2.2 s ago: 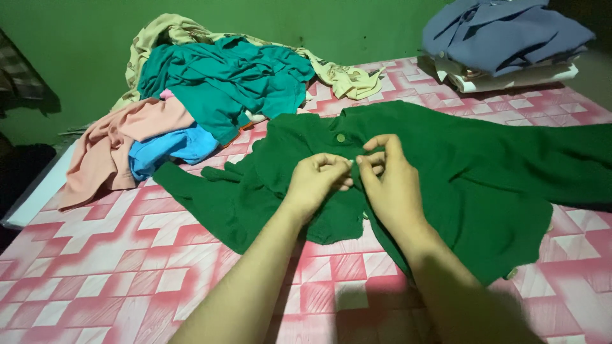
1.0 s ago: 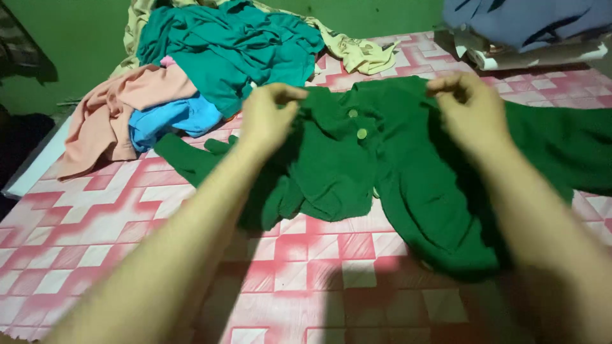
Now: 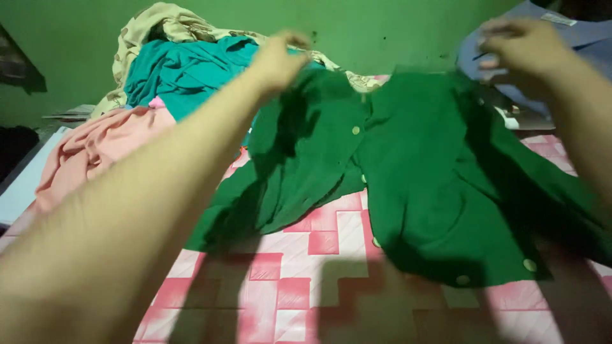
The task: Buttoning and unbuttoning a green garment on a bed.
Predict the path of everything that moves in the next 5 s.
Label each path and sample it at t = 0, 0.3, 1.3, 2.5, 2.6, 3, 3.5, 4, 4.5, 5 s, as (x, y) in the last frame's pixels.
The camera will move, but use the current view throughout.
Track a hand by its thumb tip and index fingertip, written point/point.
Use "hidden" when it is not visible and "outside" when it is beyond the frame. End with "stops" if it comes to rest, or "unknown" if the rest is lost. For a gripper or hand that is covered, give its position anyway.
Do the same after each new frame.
green button-up cardigan: (382, 162) (392, 159) (385, 197) (386, 177) (387, 173) stops
left hand: (309, 55)/(301, 38) (351, 143)/(342, 132) (313, 231)/(306, 217) (337, 206)/(343, 203) (342, 204)/(348, 201) (352, 208)/(348, 199) (361, 200)/(352, 198) (371, 193)/(364, 193) stops
right hand: (490, 36)/(493, 21) (440, 124)/(430, 118) (435, 291)/(437, 271) (406, 215)/(407, 209) (418, 206)/(416, 202) (401, 208)/(407, 189) (400, 212)/(399, 187) (386, 200)/(391, 192) (384, 202)/(392, 191) (382, 205)/(390, 197)

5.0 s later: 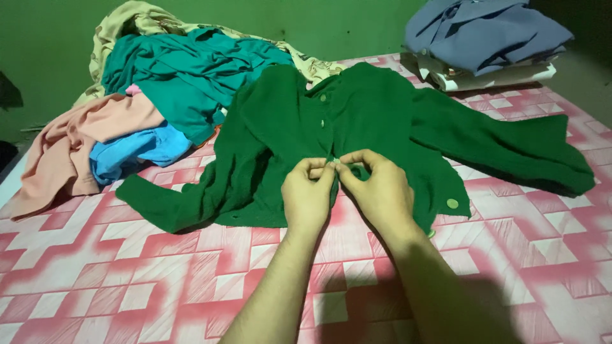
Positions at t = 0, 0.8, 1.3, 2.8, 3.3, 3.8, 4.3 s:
green button-up cardigan: (344, 141) (346, 141) (346, 140) (345, 152) (344, 156) (345, 166) (344, 165)
left hand: (331, 164)/(326, 163) (327, 158)/(329, 155) (331, 158)/(333, 157) (340, 198)/(328, 178) (294, 196)/(284, 199) (338, 236)/(327, 227) (354, 233)/(346, 234)
right hand: (338, 166)/(346, 161) (342, 162)/(348, 155) (344, 159)/(347, 153) (350, 173)/(355, 168) (380, 196)/(388, 181) (371, 239)/(365, 220) (366, 235)/(368, 230)

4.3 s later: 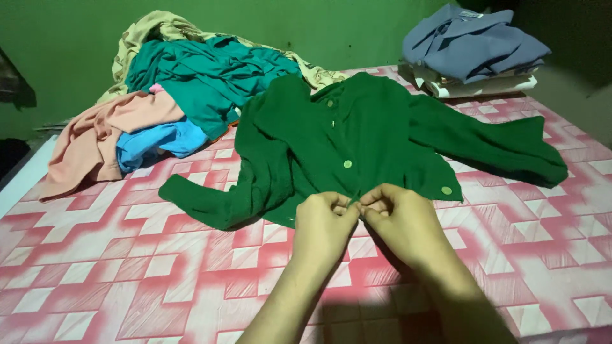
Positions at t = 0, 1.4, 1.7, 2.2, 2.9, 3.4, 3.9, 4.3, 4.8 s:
left hand: (356, 206)/(349, 208) (353, 202)/(350, 200) (351, 200)/(344, 201) (349, 199)/(343, 201) (343, 197)/(340, 196) (349, 203)/(342, 194) (349, 202)/(342, 198) (352, 205)/(344, 202) (358, 205)/(352, 202)
right hand: (367, 209)/(368, 206) (356, 196)/(358, 199) (355, 197)/(358, 201) (358, 197)/(360, 199) (357, 196)/(368, 181) (359, 195)/(369, 182) (357, 198)/(365, 187) (356, 197)/(366, 187) (368, 193)/(374, 188)

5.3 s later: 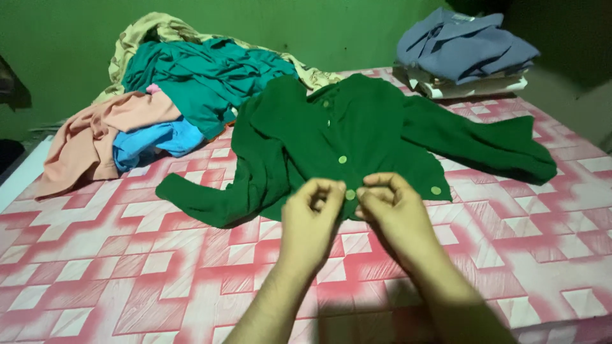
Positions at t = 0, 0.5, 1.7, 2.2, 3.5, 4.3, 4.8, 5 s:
green button-up cardigan: (342, 148) (344, 145) (345, 149) (344, 92) (346, 75) (330, 165) (314, 156) (314, 156)
left hand: (343, 190)/(342, 190) (291, 109)/(290, 106) (284, 59)/(274, 53) outside outside (267, 86)/(240, 52) (295, 148)/(293, 133) (308, 184)/(302, 164)
right hand: (364, 191)/(368, 182) (403, 107)/(401, 101) (419, 48)/(422, 44) outside unknown

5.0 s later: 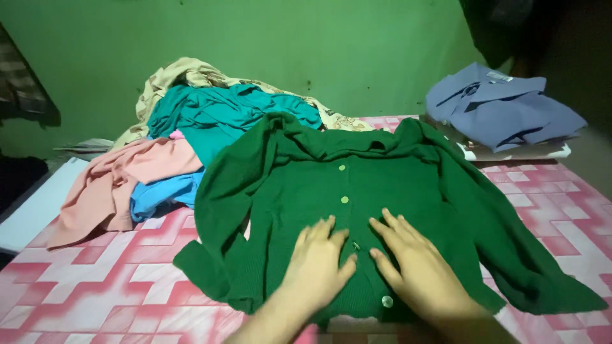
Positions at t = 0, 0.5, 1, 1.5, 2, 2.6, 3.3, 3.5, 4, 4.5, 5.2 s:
green button-up cardigan: (352, 218) (352, 218) (362, 227) (360, 222) (360, 221) (356, 221) (357, 221) (358, 222) stops
left hand: (352, 259)/(345, 232) (333, 334)/(326, 288) (343, 293)/(337, 284) (371, 322)/(359, 311) (370, 309)/(357, 319) (368, 304)/(361, 302) (370, 305)/(369, 297) (378, 309)/(372, 302) (378, 309)/(372, 305) (378, 308)/(371, 305) (384, 315)/(374, 304)
right hand: (375, 257)/(372, 223) (398, 339)/(399, 290) (394, 321)/(399, 310) (381, 326)/(381, 313) (377, 312)/(378, 307) (377, 305)/(377, 297) (382, 301)/(378, 294) (377, 300)/(379, 302) (384, 299)/(383, 303) (385, 298)/(384, 296) (388, 298)/(393, 294)

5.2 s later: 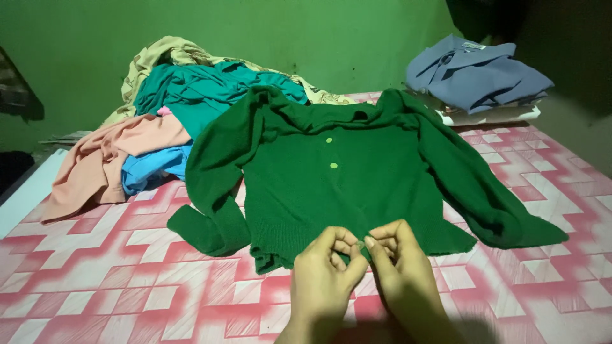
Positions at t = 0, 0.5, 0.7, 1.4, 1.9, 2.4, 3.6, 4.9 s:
left hand: (362, 253)/(353, 245) (347, 211)/(345, 206) (342, 183)/(338, 179) (316, 197)/(316, 199) (311, 196)/(316, 193) (318, 193)/(318, 196) (319, 193)/(316, 196) (336, 190)/(336, 199)
right hand: (367, 243)/(372, 241) (375, 233)/(376, 218) (379, 202)/(370, 188) (345, 210)/(346, 197) (356, 206)/(354, 194) (336, 215)/(334, 202) (362, 188)/(373, 178) (342, 196)/(344, 188)

